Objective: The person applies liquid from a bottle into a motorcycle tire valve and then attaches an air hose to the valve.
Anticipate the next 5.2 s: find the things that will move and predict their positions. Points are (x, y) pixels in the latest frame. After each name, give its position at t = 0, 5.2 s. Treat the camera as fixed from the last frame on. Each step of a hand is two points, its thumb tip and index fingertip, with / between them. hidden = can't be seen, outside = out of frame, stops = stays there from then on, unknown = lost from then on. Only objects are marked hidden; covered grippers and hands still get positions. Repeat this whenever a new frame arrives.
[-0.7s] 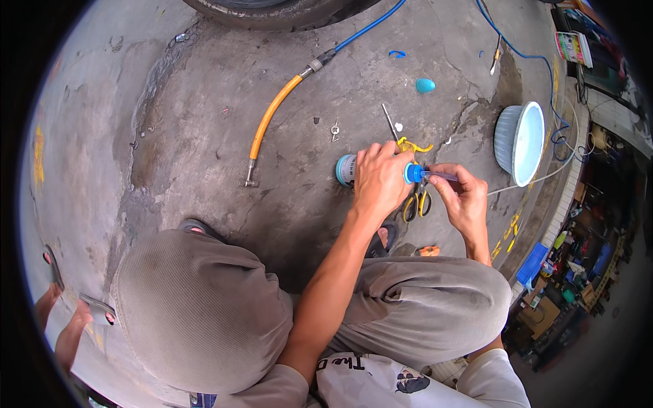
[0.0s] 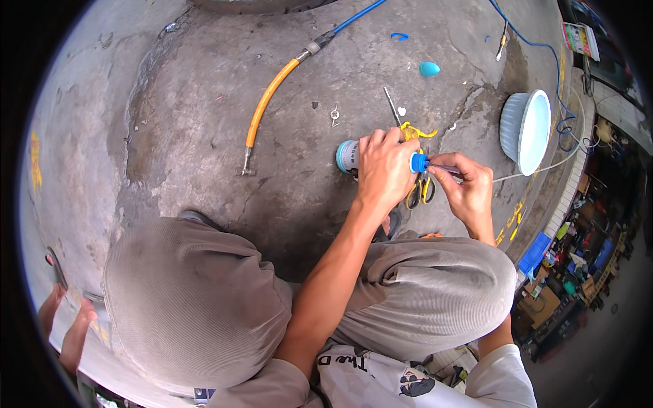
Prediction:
light blue sealant bottle with nozzle tube: (371, 158) (221, 23)
left hand: (416, 160)/(415, 149) outside

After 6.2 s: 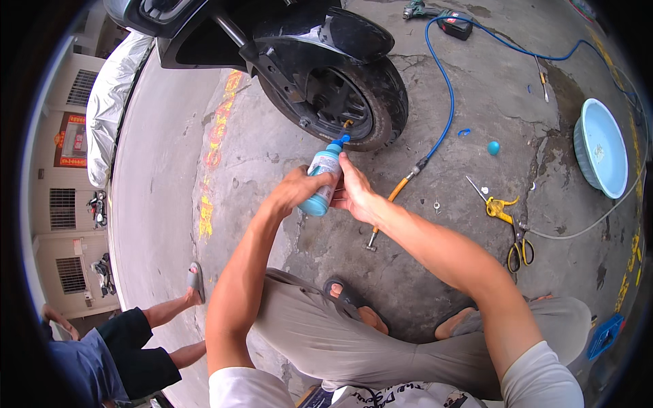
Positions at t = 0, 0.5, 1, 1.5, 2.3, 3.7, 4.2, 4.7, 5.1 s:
light blue sealant bottle with nozzle tube: (321, 181) (327, 180) (327, 177) (326, 178) (326, 178) (326, 175) (331, 173) stops
left hand: (333, 176)/(316, 174) (340, 155)/(314, 174) (341, 151)/(315, 172) (338, 152)/(314, 171) (342, 149)/(312, 160) (340, 146)/(313, 158) (343, 143)/(323, 169) stops

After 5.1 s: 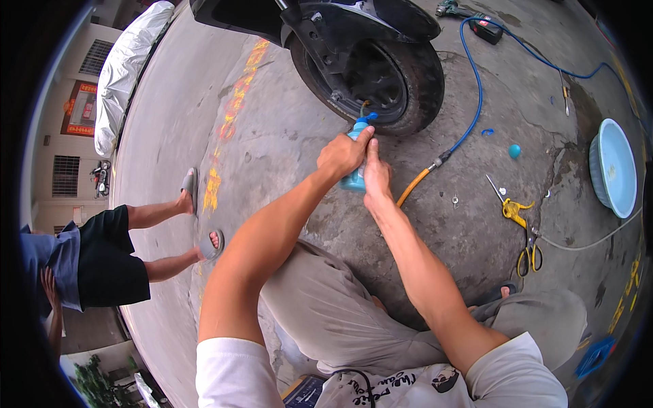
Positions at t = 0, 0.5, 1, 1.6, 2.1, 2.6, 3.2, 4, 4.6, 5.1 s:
left hand: (372, 126)/(347, 150) (369, 126)/(344, 149) (367, 131)/(354, 149) (375, 128)/(355, 144) (372, 128)/(361, 149) (373, 128)/(365, 149) (370, 125)/(365, 148) (372, 125)/(372, 140) stops
right hand: (376, 135)/(359, 148) (373, 135)/(357, 150) (370, 137)/(356, 152) (373, 139)/(365, 153) (374, 141)/(368, 157) (373, 139)/(370, 156) (369, 144)/(362, 158) (367, 142)/(367, 154) (365, 141)/(368, 148) (364, 139)/(370, 147)

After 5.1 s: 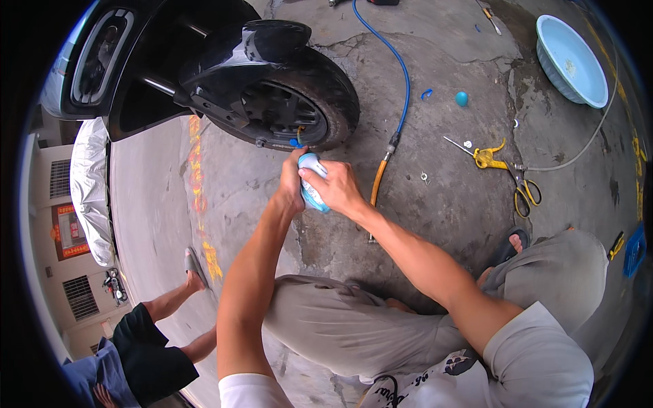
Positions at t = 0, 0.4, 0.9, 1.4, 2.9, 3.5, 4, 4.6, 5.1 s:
left hand: (306, 144)/(317, 161) (301, 145)/(319, 160) (296, 145)/(323, 160) (297, 145)/(321, 159) (304, 157)/(290, 174) (306, 156)/(293, 168) (303, 149)/(308, 169) (301, 147)/(318, 162) (296, 146)/(315, 159)
right hand: (301, 169)/(312, 172) (298, 172)/(310, 173) (295, 174)/(303, 170) (295, 175)/(303, 173) (312, 167)/(305, 189) (315, 156)/(313, 182) (314, 155)/(313, 175) (308, 155)/(310, 166) (305, 152)/(308, 162)

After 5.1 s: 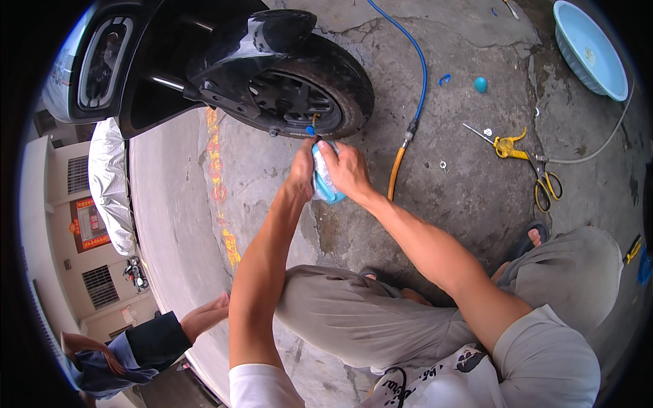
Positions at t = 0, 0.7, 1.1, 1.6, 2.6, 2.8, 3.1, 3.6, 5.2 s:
left hand: (313, 133)/(332, 146) (311, 132)/(334, 141) (311, 131)/(336, 142) (312, 137)/(319, 155) (319, 134)/(334, 149) (318, 134)/(334, 149) (316, 133)/(333, 148) (314, 131)/(335, 144) (337, 137)/(316, 162)
right hand: (321, 139)/(325, 148) (317, 138)/(325, 145) (316, 139)/(323, 145) (327, 150)/(329, 165) (324, 140)/(329, 160) (322, 140)/(328, 157) (320, 140)/(326, 156) (318, 140)/(328, 151) (340, 141)/(331, 161)

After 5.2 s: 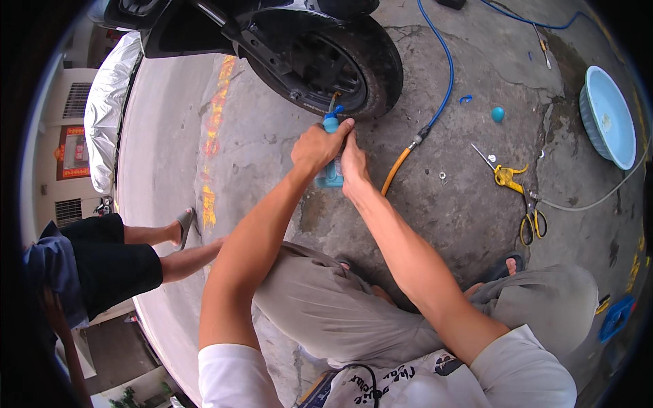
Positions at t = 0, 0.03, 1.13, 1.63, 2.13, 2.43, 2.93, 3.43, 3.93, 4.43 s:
light blue sealant bottle with nozzle tube: (331, 154) (332, 154) (335, 152) (335, 150) (333, 152) (336, 157) (319, 151) (310, 152) stops
left hand: (349, 120)/(319, 140) (348, 122)/(319, 140) (337, 112)/(351, 131) (334, 112)/(349, 131) (336, 112)/(351, 131) (329, 110)/(343, 129) (330, 143)/(298, 153) (321, 125)/(296, 151) (326, 134)/(299, 149) (323, 133)/(300, 145)
right hand: (350, 126)/(333, 143) (350, 127)/(334, 145) (342, 119)/(341, 132) (339, 118)/(338, 131) (339, 117)/(339, 129) (348, 123)/(340, 137) (339, 128)/(319, 139) (330, 127)/(311, 141) (332, 134)/(315, 147) (330, 133)/(314, 144)

